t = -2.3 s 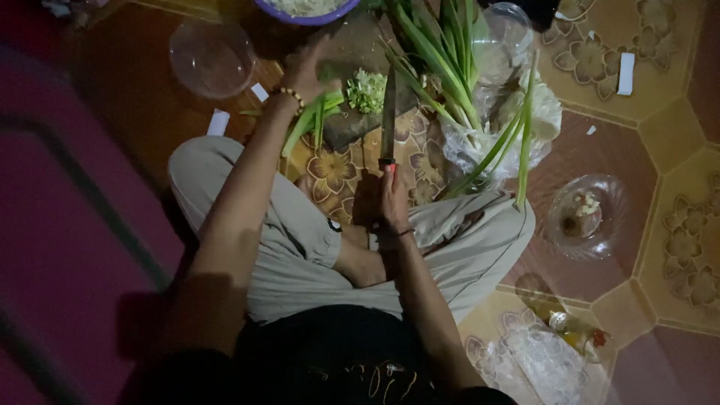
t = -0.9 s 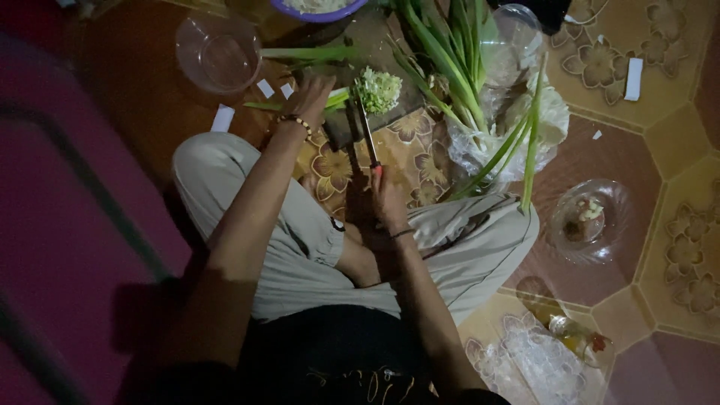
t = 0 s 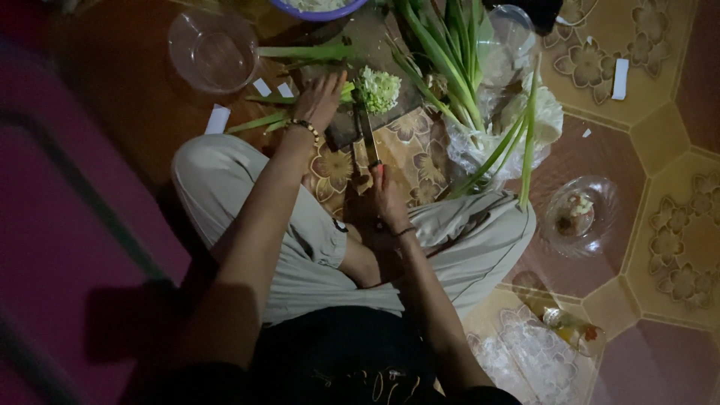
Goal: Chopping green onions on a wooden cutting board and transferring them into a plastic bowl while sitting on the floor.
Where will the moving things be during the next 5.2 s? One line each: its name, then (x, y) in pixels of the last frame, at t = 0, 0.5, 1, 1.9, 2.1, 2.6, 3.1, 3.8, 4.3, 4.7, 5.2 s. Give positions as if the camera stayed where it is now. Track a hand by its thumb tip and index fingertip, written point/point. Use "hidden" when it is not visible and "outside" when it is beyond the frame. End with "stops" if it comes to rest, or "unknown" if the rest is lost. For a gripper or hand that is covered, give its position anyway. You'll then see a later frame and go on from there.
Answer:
kitchen knife with red and black handle: (367, 133) (362, 137) (363, 133) (363, 135) (361, 130) (358, 128) (356, 129) (363, 132) (360, 122) (360, 130) (350, 119)
small bunch of green onion stalks: (295, 110) (293, 113) (292, 112) (293, 120) (293, 119) (292, 122) (290, 125) (291, 127) (291, 122) (288, 120) (284, 119)
left hand: (326, 97)/(342, 70) (338, 79)/(334, 94) (345, 78)/(335, 88) (345, 98)/(344, 84) (344, 101)/(343, 85) (346, 99)/(343, 91) (343, 100)/(339, 93) (347, 102)/(342, 96) (350, 101)/(343, 96) (346, 102)/(340, 97) (340, 104)/(338, 99)
right hand: (376, 172)/(378, 175) (366, 173)/(374, 176) (366, 171)/(374, 177) (366, 175)/(376, 173) (363, 166)/(371, 168) (362, 166)/(369, 169) (362, 170)/(370, 175) (366, 168)/(373, 173) (368, 166)/(377, 155) (370, 178)/(372, 169) (353, 154)/(363, 160)

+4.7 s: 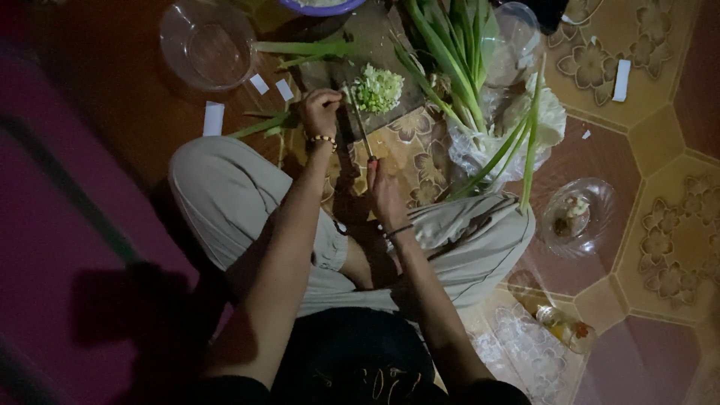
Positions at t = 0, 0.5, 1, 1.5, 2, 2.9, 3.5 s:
kitchen knife with red and black handle: (361, 128) (351, 116) (364, 123) (358, 128) (349, 115) (357, 123) (351, 116)
right hand: (370, 178)/(372, 168) (353, 152)/(363, 158) (370, 160)/(378, 164) (362, 169)/(372, 171) (355, 155)/(364, 152) (364, 163)/(373, 163) (356, 155)/(366, 150)

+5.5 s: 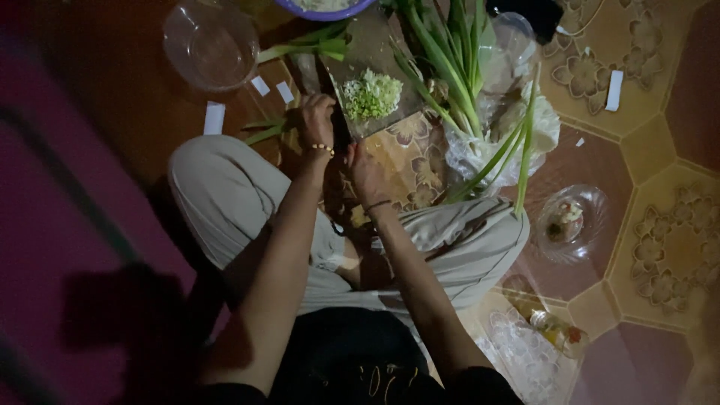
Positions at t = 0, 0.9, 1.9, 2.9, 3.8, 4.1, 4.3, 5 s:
kitchen knife with red and black handle: (343, 117) (348, 116) (367, 115) (374, 123) (373, 126) (376, 127) (374, 125) (370, 133)
small bunch of green onion stalks: (286, 125) (285, 128) (287, 136) (298, 137) (299, 137) (304, 110) (296, 96) (296, 103)
left hand: (337, 95)/(330, 109) (336, 107)/(333, 101) (331, 110)/(326, 103) (333, 103)/(326, 97) (336, 97)/(328, 88) (351, 95)/(348, 81) (346, 105)/(352, 87) (343, 103)/(352, 71)
right hand: (348, 152)/(357, 147) (360, 170)/(359, 155) (386, 148)/(392, 141) (400, 151)/(405, 152) (391, 167)/(391, 165) (387, 165)/(391, 170) (384, 166)/(386, 170) (377, 174)/(385, 177)

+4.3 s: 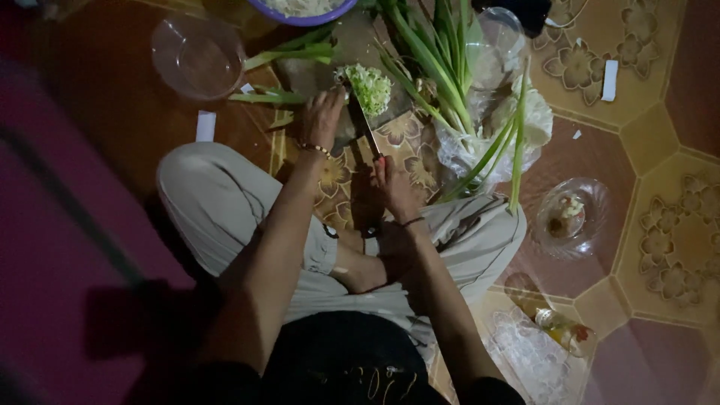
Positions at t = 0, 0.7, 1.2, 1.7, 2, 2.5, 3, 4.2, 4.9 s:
kitchen knife with red and black handle: (366, 124) (361, 132) (359, 125) (358, 131) (356, 121) (358, 128) (360, 128) (353, 118) (352, 131)
small bunch of green onion stalks: (288, 98) (287, 105) (287, 109) (286, 111) (287, 112) (287, 109) (288, 112) stops
left hand: (338, 106)/(343, 87) (335, 103)/(341, 71) (334, 107)/(349, 76) (338, 102)/(338, 86) (337, 98)/(332, 73) (333, 91)/(333, 72) (338, 109)/(333, 73) (340, 101)/(338, 84) (335, 111)/(332, 76)
right hand: (377, 163)/(380, 168) (370, 172)/(378, 174) (368, 170)/(376, 166) (368, 171)/(376, 173) (365, 162)/(371, 163) (367, 168)/(374, 169) (368, 166)/(375, 169) (359, 157)/(368, 157) (357, 172)/(366, 164)

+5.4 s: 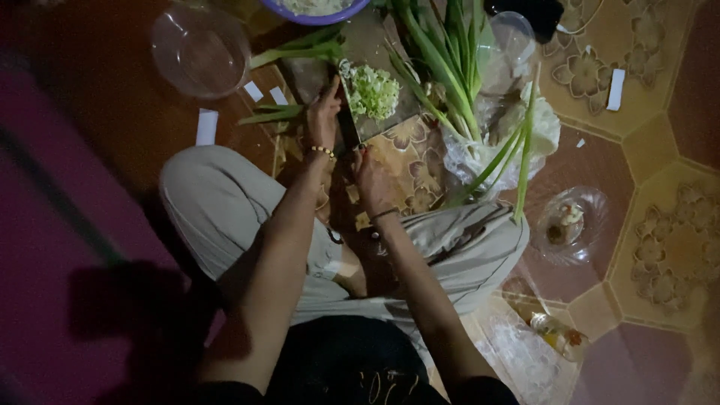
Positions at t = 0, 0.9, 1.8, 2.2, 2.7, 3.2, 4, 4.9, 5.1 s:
kitchen knife with red and black handle: (351, 117) (355, 123) (357, 123) (353, 132) (355, 129) (348, 120) (344, 121) (347, 119) (353, 128)
left hand: (329, 94)/(332, 100) (330, 90)/(332, 88) (328, 105)/(338, 70) (334, 98)/(339, 67) (335, 105)/(333, 71) (336, 99)/(336, 69) (330, 102)/(334, 66) (330, 112)/(333, 70) (326, 109)/(330, 67)
right hand: (357, 155)/(366, 154) (360, 162)/(368, 163) (365, 166)/(370, 167) (360, 173)/(368, 173) (362, 168)/(367, 167) (354, 163)/(359, 162) (351, 156)/(355, 154) (357, 155)/(362, 156) (360, 164)/(366, 166)

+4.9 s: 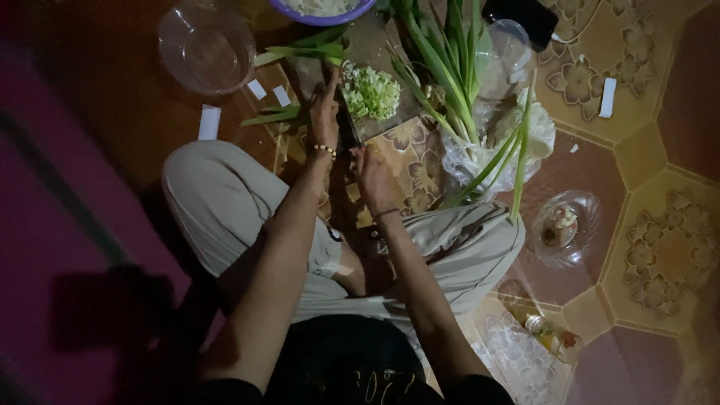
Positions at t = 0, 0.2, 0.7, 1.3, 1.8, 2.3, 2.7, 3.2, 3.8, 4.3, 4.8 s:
kitchen knife with red and black handle: (350, 119) (355, 127) (348, 117) (363, 121) (368, 128) (361, 130) (356, 132) (383, 133) (392, 132) stops
small bunch of green onion stalks: (288, 114) (287, 111) (287, 110) (294, 110) (293, 106) (298, 104) (296, 105) (294, 110) (299, 106) (295, 99) (300, 94)
left hand: (334, 112)/(337, 70) (330, 110)/(334, 68) (330, 104)/(324, 60) (326, 97)/(335, 63) (328, 114)/(335, 62) (327, 94)/(346, 59) (338, 97)/(345, 57) (324, 94)/(344, 67) (332, 75)/(342, 55) (331, 82)/(351, 63) (340, 97)/(360, 79)
right hand: (359, 155)/(364, 156) (362, 163)/(368, 165) (355, 153)/(361, 156) (372, 161)/(371, 166) (374, 171)/(375, 172) (372, 176)/(374, 173) (366, 171)/(370, 171) (386, 179)/(380, 180) (392, 181)/(384, 181) (390, 180)/(383, 180) (390, 178)/(386, 175)

